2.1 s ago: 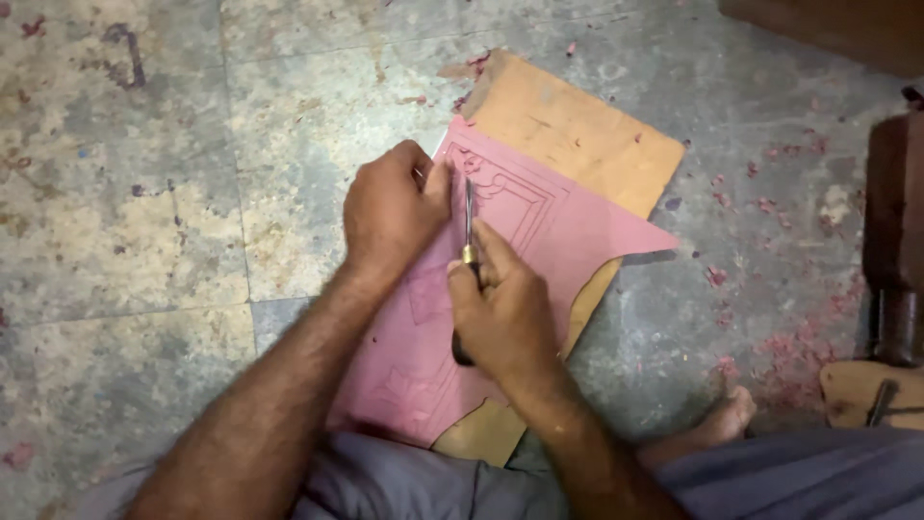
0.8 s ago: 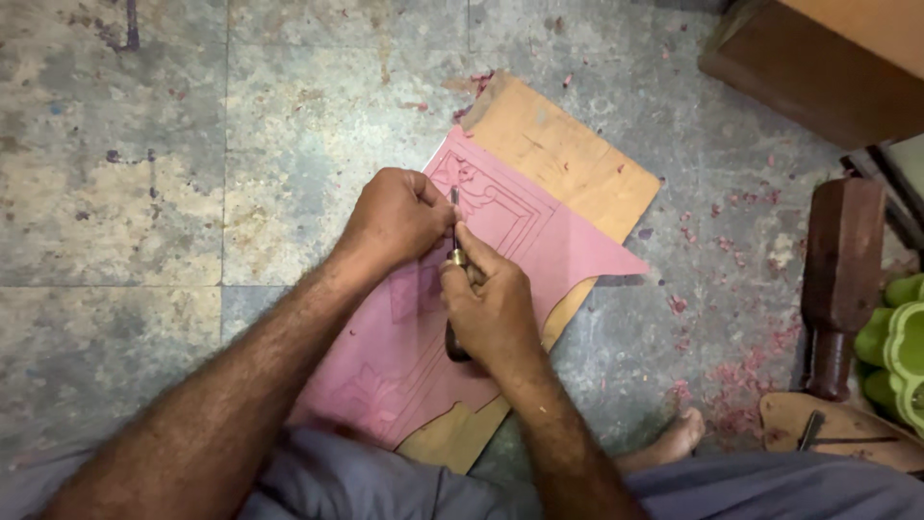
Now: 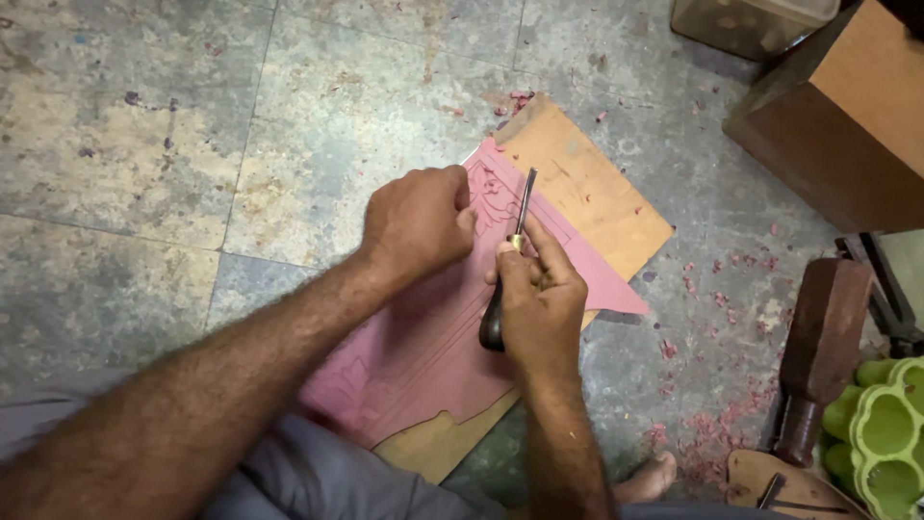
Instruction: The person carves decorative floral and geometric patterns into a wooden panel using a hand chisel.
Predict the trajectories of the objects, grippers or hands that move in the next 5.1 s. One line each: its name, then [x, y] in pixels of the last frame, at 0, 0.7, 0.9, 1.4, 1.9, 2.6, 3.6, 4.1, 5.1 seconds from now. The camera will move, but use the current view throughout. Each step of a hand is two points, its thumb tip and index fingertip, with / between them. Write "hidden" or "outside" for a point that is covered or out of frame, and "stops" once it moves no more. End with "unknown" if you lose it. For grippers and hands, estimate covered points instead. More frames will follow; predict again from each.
black-handled carving chisel: [514, 248] [530, 239] [530, 239] [566, 244] [758, 341] [667, 383] [658, 280] [649, 264] [581, 353]
pink carved panel: [450, 300] [450, 300] [450, 300] [450, 300] [450, 300] [450, 300] [450, 300] [442, 270] [386, 307]
tan wooden backing board: [577, 202] [577, 202] [577, 202] [577, 202] [577, 202] [577, 202] [596, 183] [606, 176] [572, 277]
left hand: [469, 214]/[460, 207] [464, 260]/[467, 240] [473, 276]/[469, 251] [477, 276]/[479, 257] [476, 261]/[484, 244] [477, 254]/[472, 239] [538, 413]/[539, 375] [487, 436]/[507, 396] [476, 493]/[473, 470]
right hand: [502, 250]/[520, 214] [521, 241]/[525, 216] [521, 237]/[526, 214] [560, 239]/[561, 221] [747, 351]/[753, 306] [661, 393]/[664, 348] [643, 299]/[649, 284] [641, 283]/[644, 269] [581, 376]/[592, 359]

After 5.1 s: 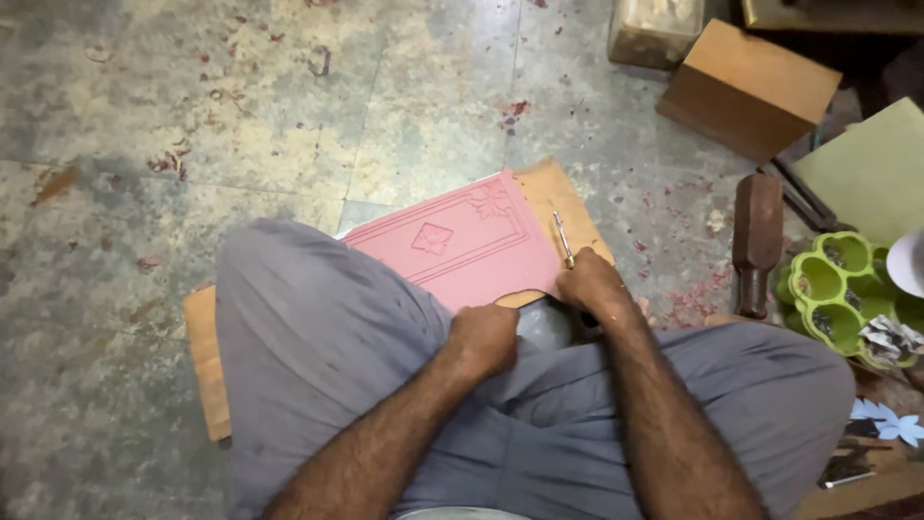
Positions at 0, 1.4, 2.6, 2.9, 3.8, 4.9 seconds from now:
black-handled carving chisel: [570, 263] [560, 250] [578, 234] [567, 238] [527, 258] [531, 258]
pink carved panel: [436, 251] [435, 262] [446, 283] stops
left hand: [505, 341]/[502, 333] [206, 358]/[202, 366] [472, 226]/[468, 214] [505, 228]/[505, 219] [514, 251]/[516, 270] [513, 246]/[516, 264]
right hand: [571, 275]/[581, 270] [556, 259]/[563, 254] [581, 251]/[581, 224] [569, 252]/[569, 231] [526, 254]/[525, 239] [533, 261]/[529, 252]

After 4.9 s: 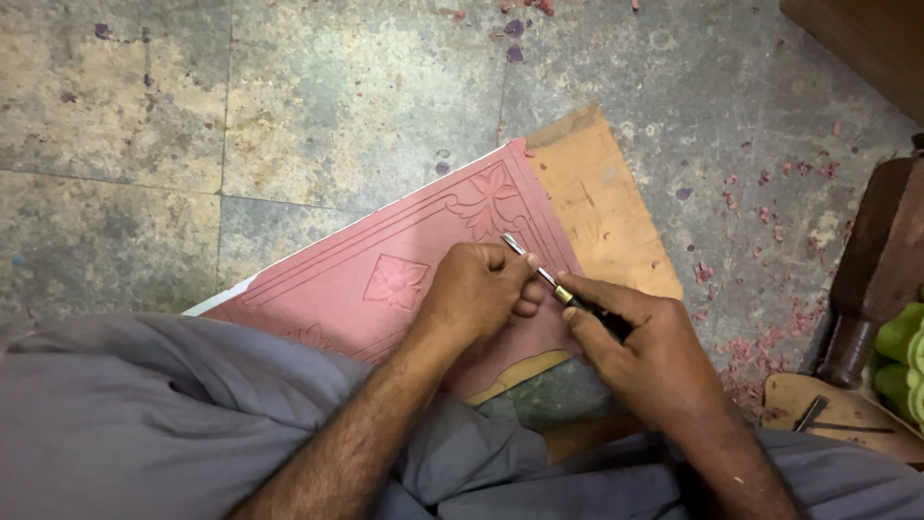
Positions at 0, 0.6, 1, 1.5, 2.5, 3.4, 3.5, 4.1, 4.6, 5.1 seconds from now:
black-handled carving chisel: [566, 295] [549, 288] [568, 303] [564, 301] [562, 301] [540, 285] [546, 292] [557, 291] [546, 288] [566, 283]
left hand: [534, 257]/[537, 287] [522, 248]/[529, 280] [539, 269]/[543, 297] [536, 265]/[544, 291] [534, 266]/[542, 291] [521, 251]/[523, 284] [531, 257]/[533, 288] [535, 261]/[542, 286] [529, 255]/[529, 284] [484, 200]/[472, 191]
right hand: [573, 319]/[565, 281] [553, 312]/[550, 272] [577, 325]/[571, 288] [571, 322]/[563, 285] [569, 319]/[562, 285] [545, 307]/[544, 267] [554, 315]/[547, 277] [567, 314]/[559, 277] [555, 309]/[546, 269] [570, 301]/[566, 262]

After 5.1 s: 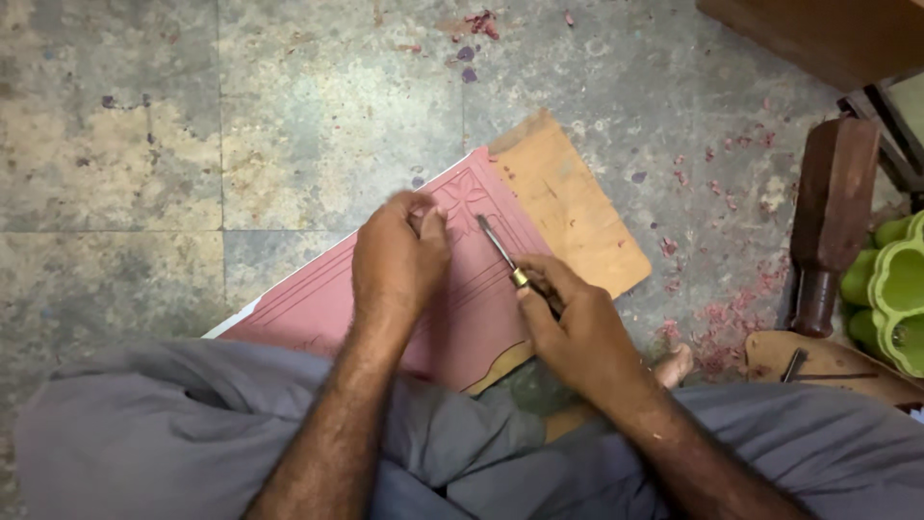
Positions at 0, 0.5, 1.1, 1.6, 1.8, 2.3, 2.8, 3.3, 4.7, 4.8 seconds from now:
black-handled carving chisel: [520, 277] [515, 282] [501, 279] [512, 281] [513, 281] [503, 277] [506, 274] [504, 275] [494, 263] [494, 263]
left hand: [438, 212]/[430, 207] [490, 257]/[490, 276] [483, 251]/[482, 271] [492, 252]/[494, 271] [490, 254]/[494, 272] [489, 244]/[486, 262] [489, 243]/[489, 261] [491, 239]/[489, 261] [481, 229]/[480, 247] [479, 228]/[480, 245]
right hand: [525, 293]/[518, 258] [523, 297]/[510, 263] [499, 290]/[494, 259] [518, 297]/[507, 261] [519, 292]/[508, 260] [509, 293]/[500, 264] [509, 296]/[501, 262] [510, 291]/[502, 258] [498, 280]/[496, 250] [499, 281]/[497, 253]

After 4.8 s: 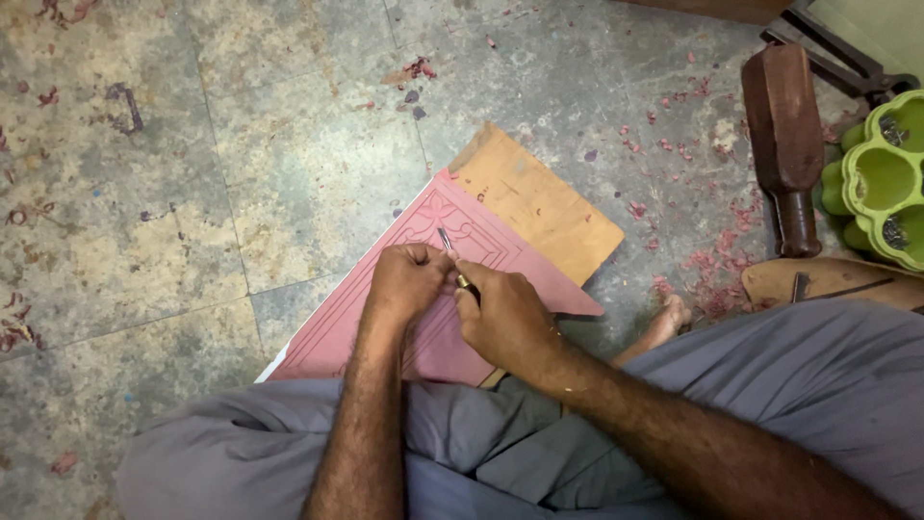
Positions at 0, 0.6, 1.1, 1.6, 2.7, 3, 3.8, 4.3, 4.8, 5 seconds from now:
black-handled carving chisel: [463, 280] [462, 243] [529, 213] [532, 267] [462, 283] [464, 286] [450, 283] stops
left hand: [451, 253]/[455, 268] [431, 230]/[438, 248] outside outside [468, 255]/[467, 270] stops
right hand: [459, 293]/[456, 269] [460, 259]/[451, 236] [529, 232]/[520, 189] [535, 286]/[520, 248] [443, 303]/[469, 253] [446, 303]/[465, 257] [437, 274]/[444, 243] [436, 285]/[443, 249] [437, 278]/[445, 245] [436, 276]/[442, 249]

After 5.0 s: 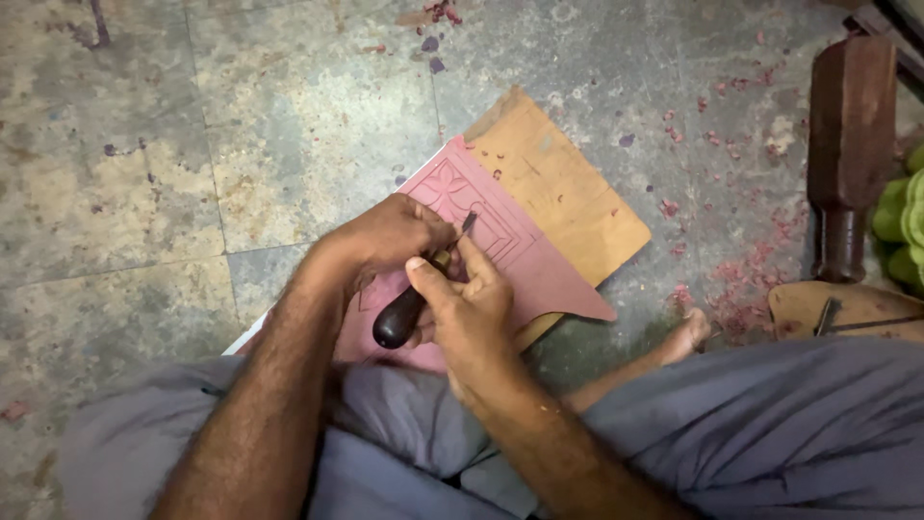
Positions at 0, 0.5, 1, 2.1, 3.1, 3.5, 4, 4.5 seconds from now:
black-handled carving chisel: [433, 269] [531, 241] [454, 301] [425, 277] [428, 276] [444, 294] [481, 316] [441, 286]
left hand: [452, 238]/[449, 260] [449, 180]/[452, 152] [459, 252]/[449, 263] [460, 235]/[456, 243] [463, 231]/[457, 241] [475, 221]/[473, 236] [451, 227]/[452, 244] [461, 238]/[456, 250]
right hand: [414, 264]/[426, 232] [510, 262]/[527, 207] [430, 319]/[468, 261] [397, 279]/[424, 236] [395, 281]/[422, 239] [418, 286]/[427, 253] [464, 335]/[498, 278] [409, 294]/[449, 251]

